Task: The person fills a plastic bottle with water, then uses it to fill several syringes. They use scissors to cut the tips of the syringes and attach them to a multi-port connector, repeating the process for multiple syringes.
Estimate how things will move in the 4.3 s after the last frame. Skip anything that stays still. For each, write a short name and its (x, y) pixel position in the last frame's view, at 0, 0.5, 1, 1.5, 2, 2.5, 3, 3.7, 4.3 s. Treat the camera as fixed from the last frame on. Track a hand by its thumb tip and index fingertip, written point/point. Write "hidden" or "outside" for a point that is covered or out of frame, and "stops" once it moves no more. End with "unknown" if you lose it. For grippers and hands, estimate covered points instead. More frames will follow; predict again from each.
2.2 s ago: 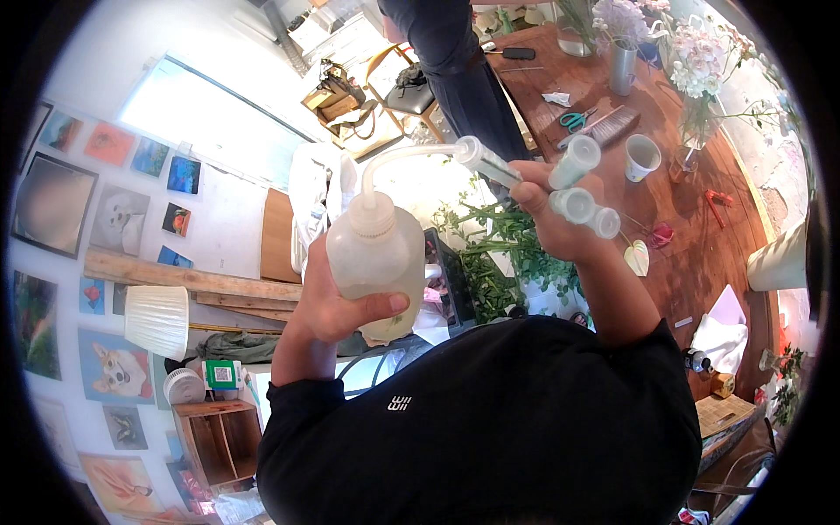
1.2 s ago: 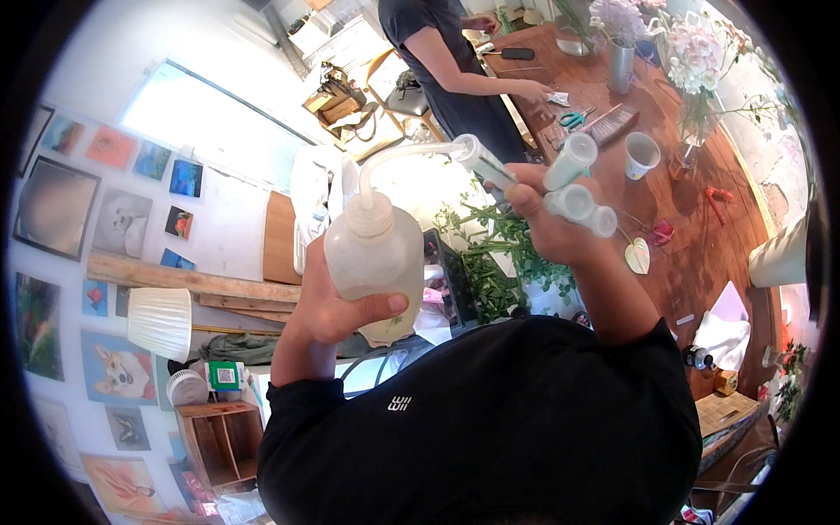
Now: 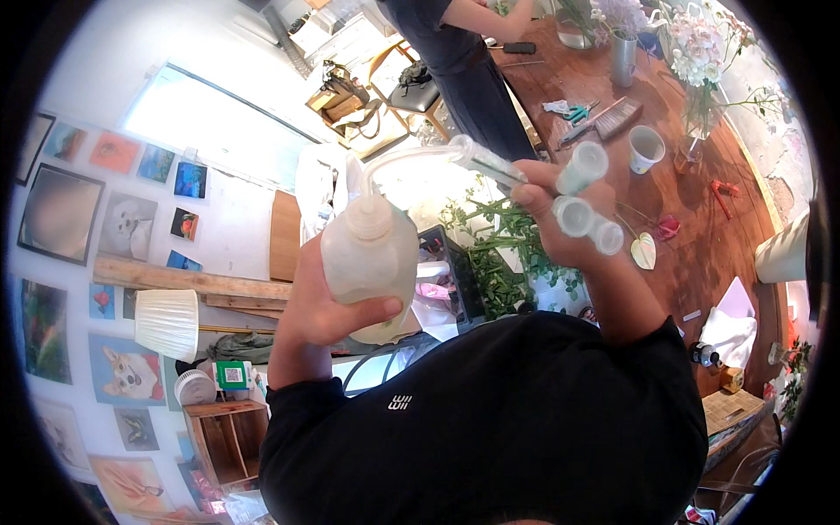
translucent squeeze bottle with curved spout: (370, 265) (350, 277) (354, 280) (356, 276) (356, 273) (350, 269) (350, 268) (357, 262) (375, 253)
bunch of clear plastic flower water tubes: (562, 194) (531, 220) (541, 219) (554, 206) (552, 196) (544, 176) (545, 174) (543, 167) (529, 158)
left hand: (395, 308)/(390, 237) (369, 315)/(374, 248) (369, 317)/(375, 249) (371, 314)/(377, 247) (371, 309)/(379, 244) (363, 304)/(374, 240) (365, 302)/(377, 240) (371, 295)/(378, 231) (399, 280)/(393, 215)
right hand: (511, 198)/(509, 174) (505, 227)/(505, 175) (509, 232)/(506, 184) (509, 200)/(510, 195) (526, 205)/(502, 188) (507, 188)/(497, 188) (511, 187)/(498, 190) (504, 192)/(498, 191) (499, 185)/(492, 184)

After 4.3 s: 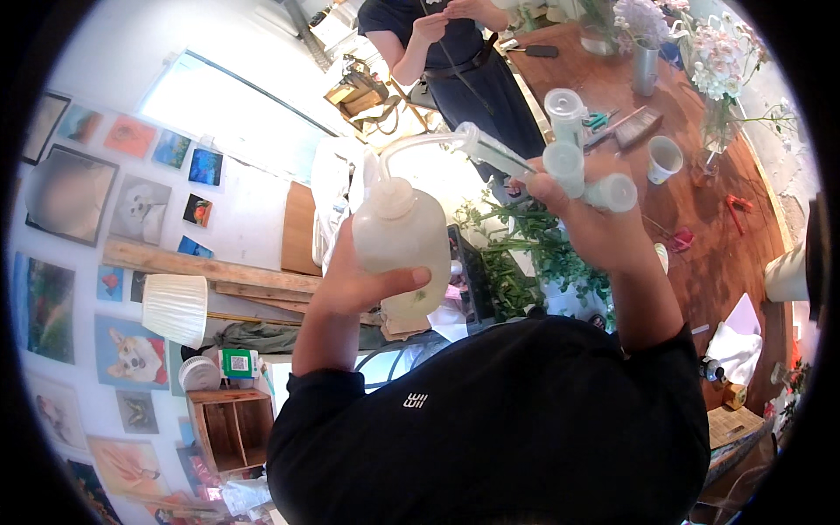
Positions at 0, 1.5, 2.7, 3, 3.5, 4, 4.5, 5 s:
translucent squeeze bottle with curved spout: (400, 247) (479, 271) (664, 343) (654, 333) stops
bunch of clear plastic flower water tubes: (562, 163) (564, 362) (681, 511) (697, 484) (703, 445) (697, 472) (679, 515) outside
large teal-handled scissors: (605, 175) (605, 175) (605, 175) (605, 175) (605, 175) (596, 160) (770, 425) hidden
left hand: (425, 276)/(421, 210) (478, 300)/(506, 248) (652, 356)/(666, 329) (640, 339)/(658, 321) (604, 184)/(598, 172) (592, 168)/(590, 162) unknown
right hand: (531, 188)/(522, 186) (567, 353)/(592, 325) (671, 504)/(671, 492) (685, 474)/(684, 459) (699, 413)/(695, 406) (700, 433)/(700, 421) (683, 492)/(688, 472) (663, 513)/(673, 505)

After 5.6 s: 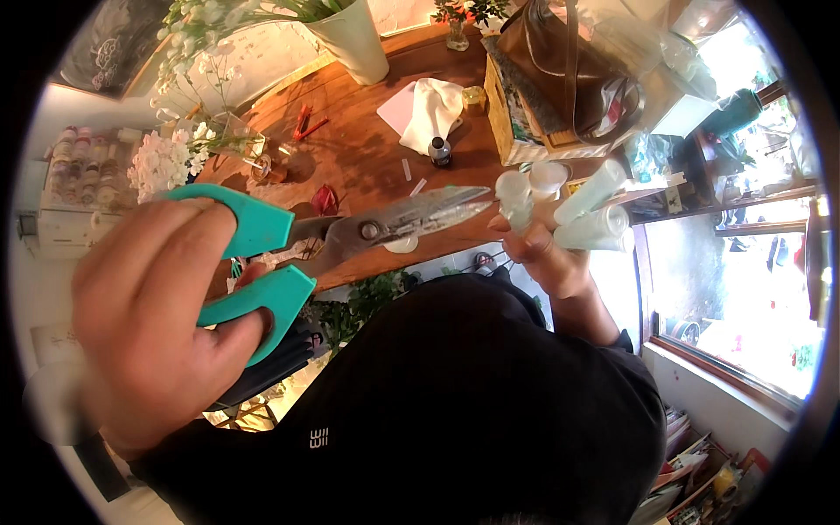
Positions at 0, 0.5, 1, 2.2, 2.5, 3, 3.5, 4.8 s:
translucent squeeze bottle with curved spout: (403, 245) (403, 245) (403, 245) (403, 245) (403, 245) (403, 245) (403, 245) (398, 264)
bunch of clear plastic flower water tubes: (574, 213) (580, 204) (577, 217) (574, 232) (574, 218) (624, 205) (566, 199) (591, 235)
large teal-handled scissors: (308, 247) (325, 254) (322, 253) (401, 257) (418, 256) (338, 259) (378, 248) hidden
left hand: (242, 272)/(224, 221) (303, 285)/(275, 252) (314, 287)/(280, 257) (401, 300)/(377, 279) (414, 293)/(400, 278) (347, 281)/(335, 268) (388, 266)/(374, 262) (409, 323)/(408, 238)
right hand: (527, 232)/(494, 225) (524, 221)/(479, 206) (500, 221)/(481, 201) (493, 214)/(487, 197) (490, 207)/(482, 189) (567, 219)/(556, 202) (522, 223)/(511, 213) (551, 237)/(543, 221)

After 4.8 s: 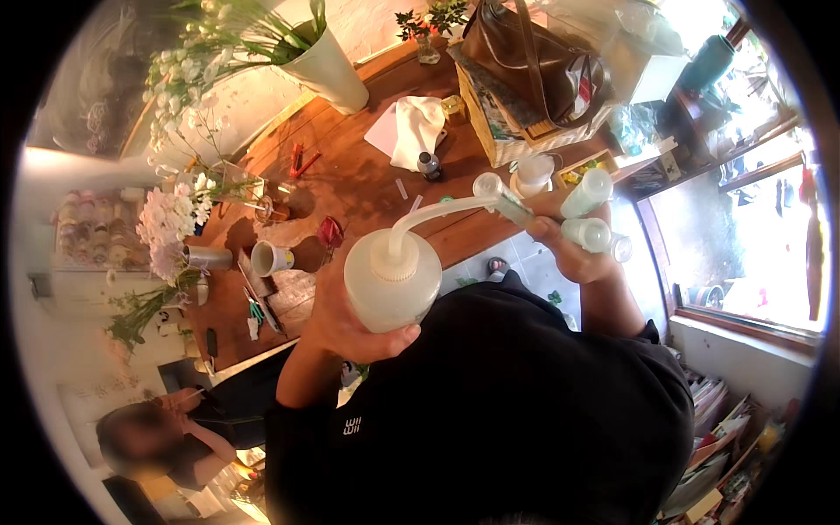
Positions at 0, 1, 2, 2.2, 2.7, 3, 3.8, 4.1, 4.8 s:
translucent squeeze bottle with curved spout: (392, 278) (506, 257) (625, 268) (644, 275) (678, 292) (702, 310) (458, 249) (414, 257) (415, 258)
bunch of clear plastic flower water tubes: (567, 215) (615, 232) (653, 248) (668, 257) (681, 256) (679, 243) (666, 267) (634, 254) (588, 240)
left hand: (408, 330)/(394, 252) (436, 320)/(437, 227) (536, 310)/(537, 187) (548, 315)/(550, 205) (519, 321)/(553, 215) (524, 333)/(552, 236) (452, 261)/(440, 236) (450, 267)/(433, 245) (391, 284)/(378, 283)
right hand: (527, 225)/(518, 212) (601, 236)/(584, 224) (644, 247)/(633, 233) (651, 248)/(642, 234) (655, 254)/(646, 259) (652, 239)/(639, 242) (627, 284)/(607, 248) (600, 277)/(596, 252) (536, 282)/(530, 247)

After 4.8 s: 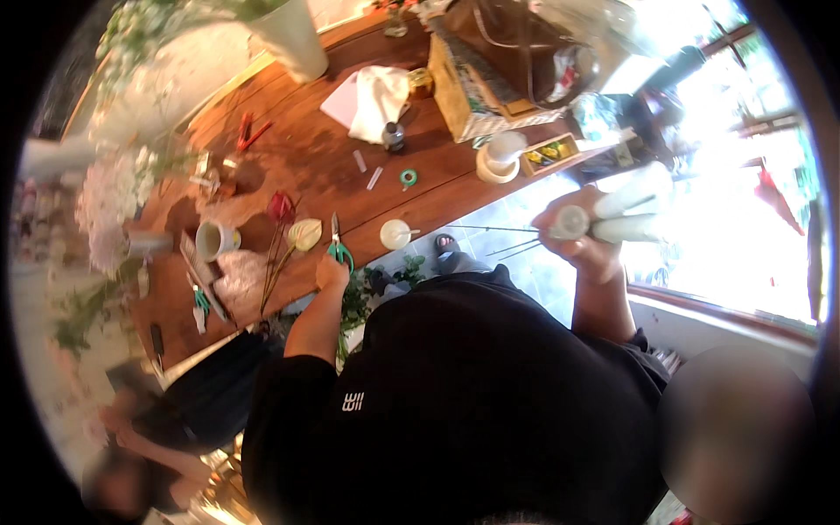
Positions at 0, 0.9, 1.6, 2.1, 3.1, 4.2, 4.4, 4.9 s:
bunch of clear plastic flower water tubes: (612, 214) (619, 211) (615, 230) (606, 251) (627, 243) (618, 255) (619, 257) (608, 257)
large teal-handled scissors: (337, 245) (401, 266) (404, 270) (396, 290) (345, 311) (383, 313) stops
left hand: (347, 262)/(332, 261) (325, 307)/(329, 239) (331, 306)/(340, 254) (330, 329)/(332, 272) (275, 340)/(269, 271) (301, 343)/(293, 288) (296, 359)/(294, 293) (297, 358)/(294, 300)
right hand: (566, 252)/(547, 218) (561, 222)/(556, 200) (557, 235)/(552, 203) (550, 250)/(545, 214) (580, 231)/(555, 204) (556, 252)/(547, 198) (554, 249)/(549, 195) (545, 249)/(547, 195)

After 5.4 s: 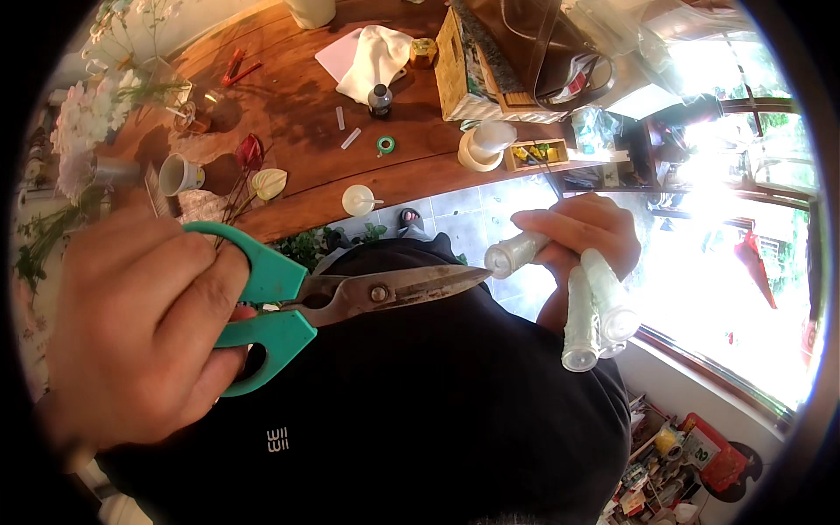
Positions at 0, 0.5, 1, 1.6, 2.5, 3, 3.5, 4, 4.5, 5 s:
bunch of clear plastic flower water tubes: (579, 287) (570, 282) (554, 282) (533, 282) (574, 259) (583, 272) (574, 273) (572, 280) (568, 290) (560, 301)
large teal-handled scissors: (312, 301) (316, 297) (311, 289) (316, 283) (322, 299) (324, 320) (328, 314) (327, 312) (323, 307) (324, 304)
left hand: (218, 336)/(221, 274) (224, 339)/(228, 276) (217, 325)/(222, 255) (232, 326)/(237, 263) (225, 329)/(224, 263) (238, 343)/(228, 281) (224, 365)/(243, 285) (218, 368)/(238, 293) (219, 365)/(243, 300) (221, 365)/(236, 295)
right hand: (513, 265)/(524, 208) (515, 262)/(521, 209) (507, 260)/(508, 220) (502, 247)/(511, 203) (517, 252)/(495, 210) (541, 268)/(494, 225) (531, 260)/(493, 217) (528, 253)/(495, 217) (499, 258)/(508, 193) (500, 259)/(520, 197)

